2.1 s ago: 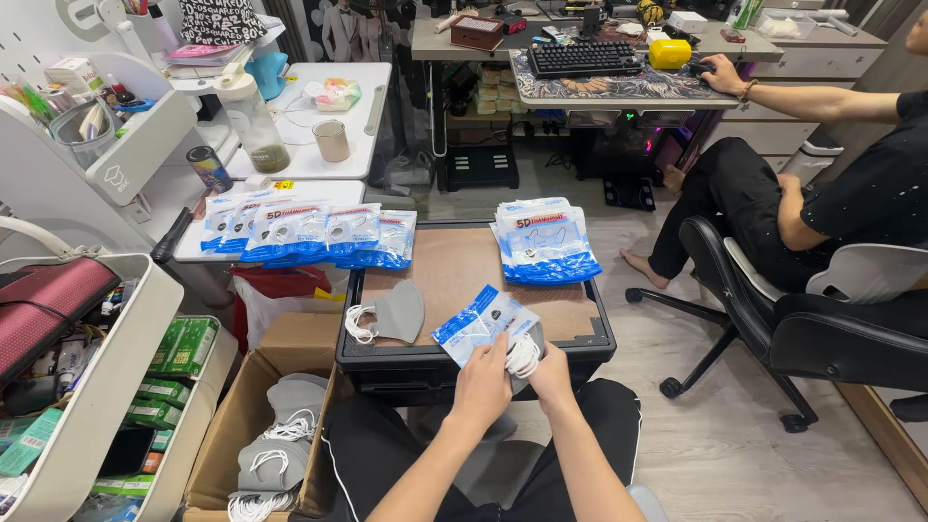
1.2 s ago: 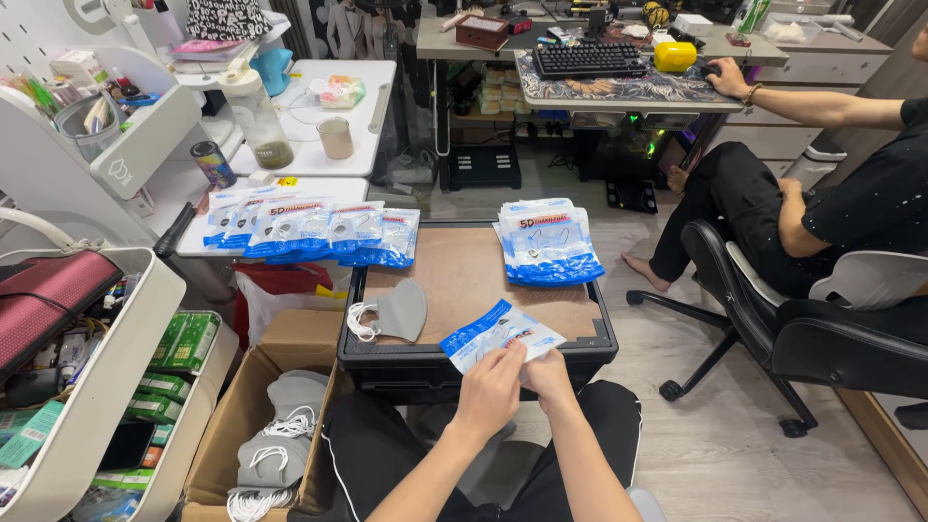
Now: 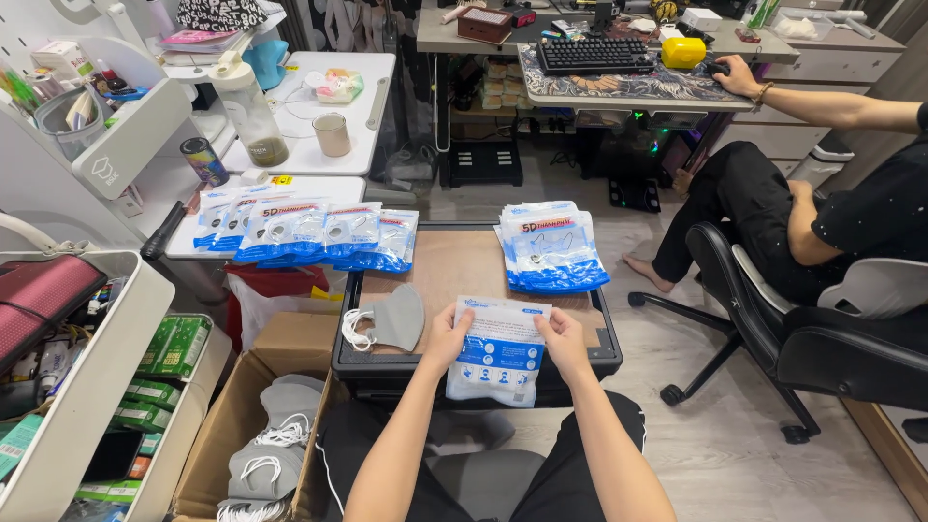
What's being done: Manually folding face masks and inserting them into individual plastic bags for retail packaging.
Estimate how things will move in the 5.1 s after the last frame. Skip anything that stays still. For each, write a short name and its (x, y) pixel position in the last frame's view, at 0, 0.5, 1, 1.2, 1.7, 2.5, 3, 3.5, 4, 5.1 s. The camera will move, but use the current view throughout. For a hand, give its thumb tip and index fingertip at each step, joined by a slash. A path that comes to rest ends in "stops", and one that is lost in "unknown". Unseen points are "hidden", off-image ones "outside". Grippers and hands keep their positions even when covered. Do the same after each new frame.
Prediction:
left hand: (474, 311)/(479, 310) (466, 305)/(474, 307) (466, 309)/(472, 314) (467, 310)/(473, 316) (453, 300)/(440, 281) (243, 299)/(231, 284) (195, 310)/(165, 280) (434, 313)/(413, 292) (481, 325)/(481, 320) (479, 321)/(479, 326)
right hand: (531, 315)/(527, 311) (527, 307)/(522, 307) (522, 314)/(523, 314) (523, 317)/(524, 316) (517, 315)/(518, 319) (514, 310)/(516, 313) (513, 312)/(517, 314) (523, 316)/(521, 318) (511, 322)/(517, 322) (513, 327)/(517, 325)

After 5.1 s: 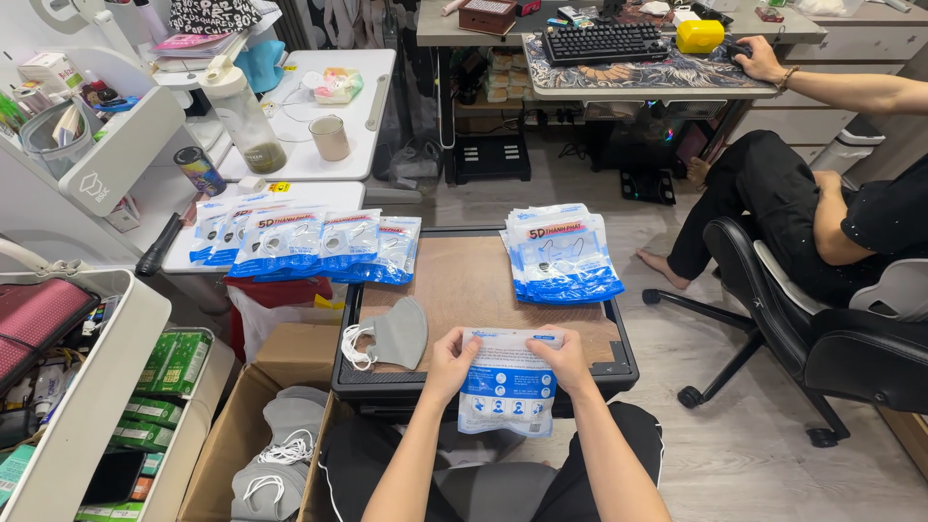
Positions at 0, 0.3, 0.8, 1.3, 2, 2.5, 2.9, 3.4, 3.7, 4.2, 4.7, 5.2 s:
blue and white plastic mask bag: (508, 381) (509, 382) (508, 387) (505, 398) (504, 394) (503, 373) (496, 311) (343, 203) (249, 208) (245, 221) (262, 223) (262, 223)
left hand: (484, 339)/(484, 344) (485, 343)/(484, 350) (496, 351)/(492, 350) (500, 356)/(498, 354) (497, 357)/(494, 357) (474, 344)/(479, 357) (422, 350)/(431, 305) (321, 231)/(324, 220) (262, 243)/(260, 211) (270, 256)/(260, 215) outside/(622, 498) outside
right hand: (520, 344)/(524, 343) (519, 347)/(522, 345) (518, 352)/(520, 346) (507, 356)/(511, 357) (508, 357)/(514, 357) (523, 368)/(529, 350) (516, 319)/(520, 311) (519, 326)/(515, 317) (515, 329)/(511, 320) (514, 330)/(511, 323) (510, 330)/(512, 326) (517, 335)/(513, 331)

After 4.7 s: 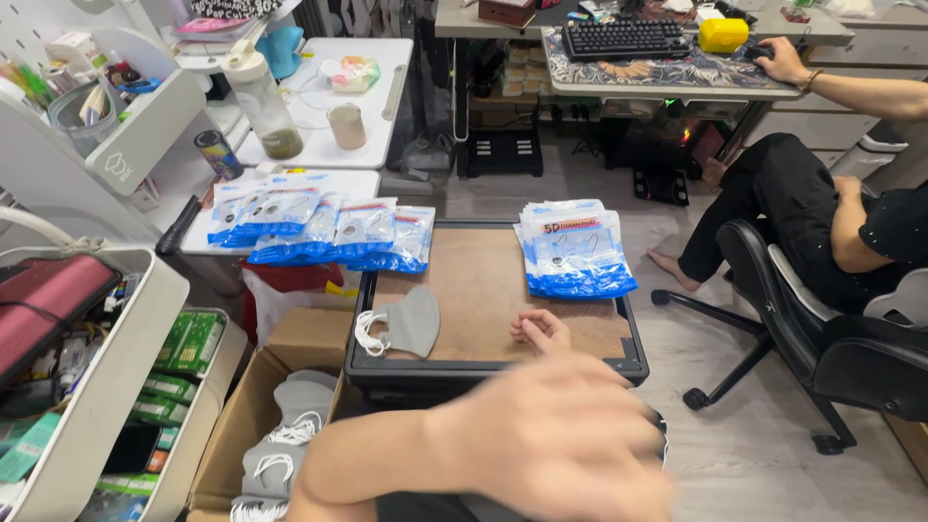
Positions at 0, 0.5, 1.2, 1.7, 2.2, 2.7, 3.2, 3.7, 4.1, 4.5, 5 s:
small stack of grey masks: hidden hidden hidden hidden hidden hidden (421, 317) (499, 313) stops
left hand: (660, 496)/(639, 472) outside (435, 280)/(440, 272) (430, 307)/(399, 285) (432, 309)/(401, 290) (425, 309)/(401, 289) (406, 303)/(410, 291) (493, 296)/(491, 284) (492, 303)/(491, 294) (435, 295)/(430, 285) (425, 307)/(403, 290)
right hand: (520, 319)/(522, 315) (526, 324)/(522, 320) (521, 320)/(517, 313) (507, 313)/(506, 306) (501, 314)/(501, 308) (494, 313)/(493, 303) (507, 304)/(498, 299) (528, 295)/(503, 297) (503, 308)/(504, 312) stops

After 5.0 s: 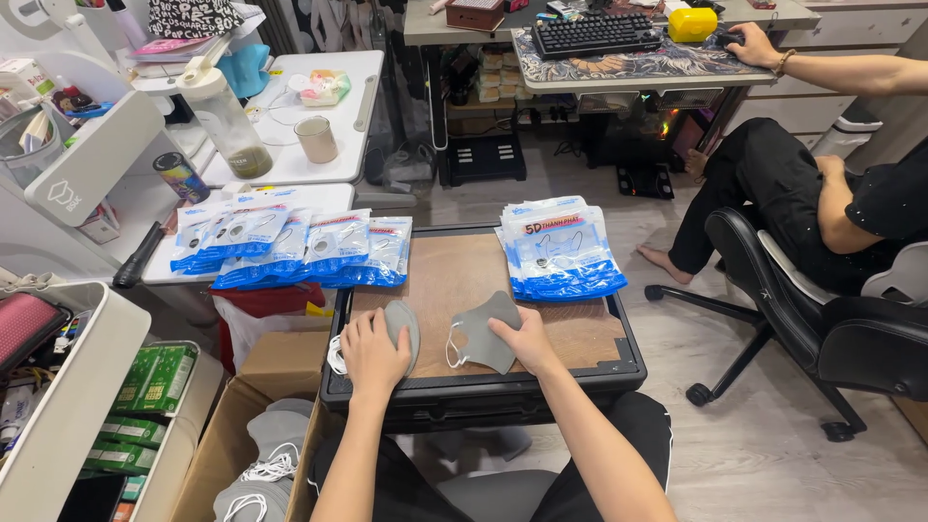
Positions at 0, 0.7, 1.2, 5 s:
left hand: (405, 327)/(381, 312) (402, 330)/(376, 312) (389, 323)/(378, 320) (610, 469)/(593, 479)

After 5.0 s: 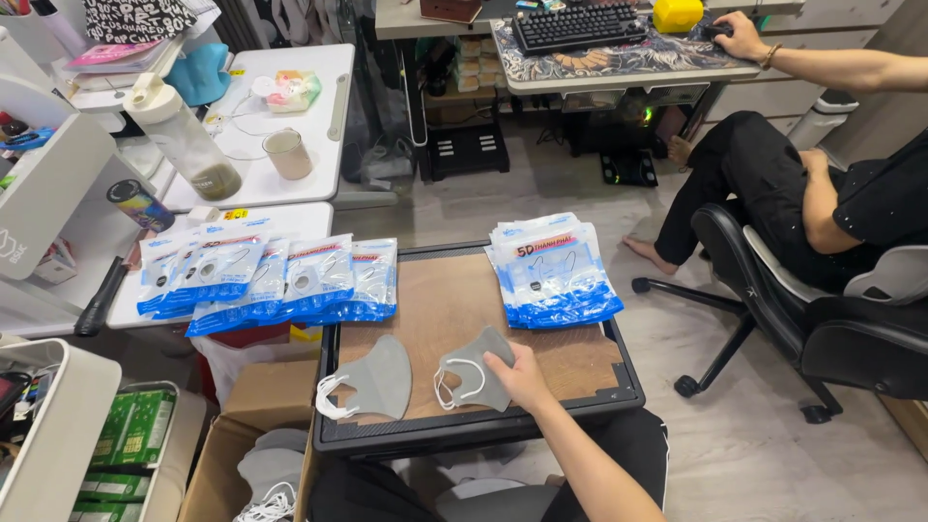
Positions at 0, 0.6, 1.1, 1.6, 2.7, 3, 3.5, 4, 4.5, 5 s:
grey face mask: hidden hidden hidden (388, 387) (484, 377) (486, 374) hidden hidden hidden hidden
left hand: outside (391, 372)/(397, 364) (391, 370)/(365, 354) (373, 372)/(370, 373) (473, 349)/(471, 345) (475, 348)/(473, 343) (480, 347)/(477, 341) (456, 343)/(459, 340) (377, 366)/(368, 356) (379, 366)/(362, 356)

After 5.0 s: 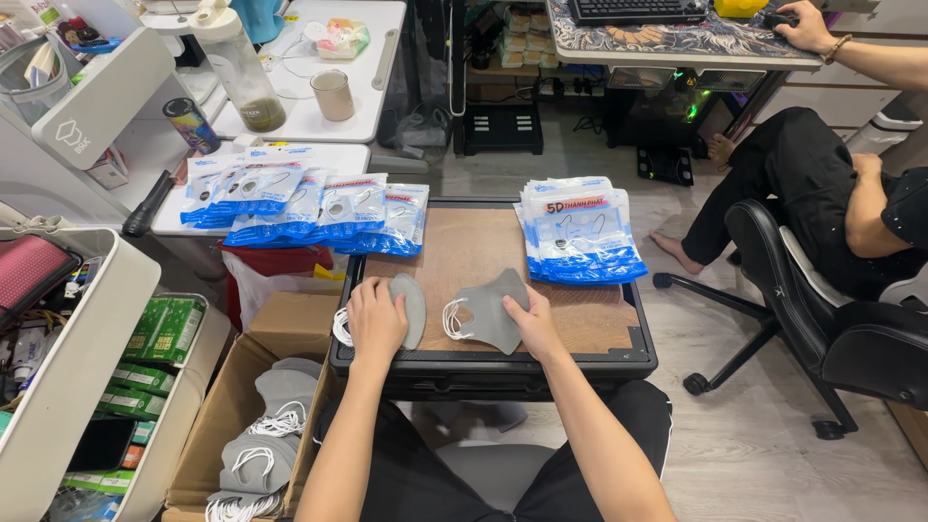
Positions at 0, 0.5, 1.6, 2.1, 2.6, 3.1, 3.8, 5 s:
small stack of grey masks: (489, 312) (492, 310) (513, 311) (508, 310) (507, 311) (504, 311) (490, 309) (503, 312)
grey face mask: hidden (407, 308) (509, 314) hidden hidden hidden hidden hidden
grey face mask: hidden hidden hidden hidden hidden hidden (409, 311) (479, 305)
left hand: (402, 297)/(387, 286) (401, 296)/(390, 282) (500, 283)/(499, 284) (503, 279)/(494, 275) (503, 278)/(494, 283) (503, 281)/(491, 284) (403, 294)/(392, 285) (467, 280)/(465, 278)
right hand: (503, 295)/(497, 285) (505, 291)/(502, 284) (524, 285)/(510, 285) (509, 292)/(504, 282) (504, 296)/(501, 284) (505, 294)/(500, 288) (509, 290)/(503, 283) (510, 288)/(504, 280)

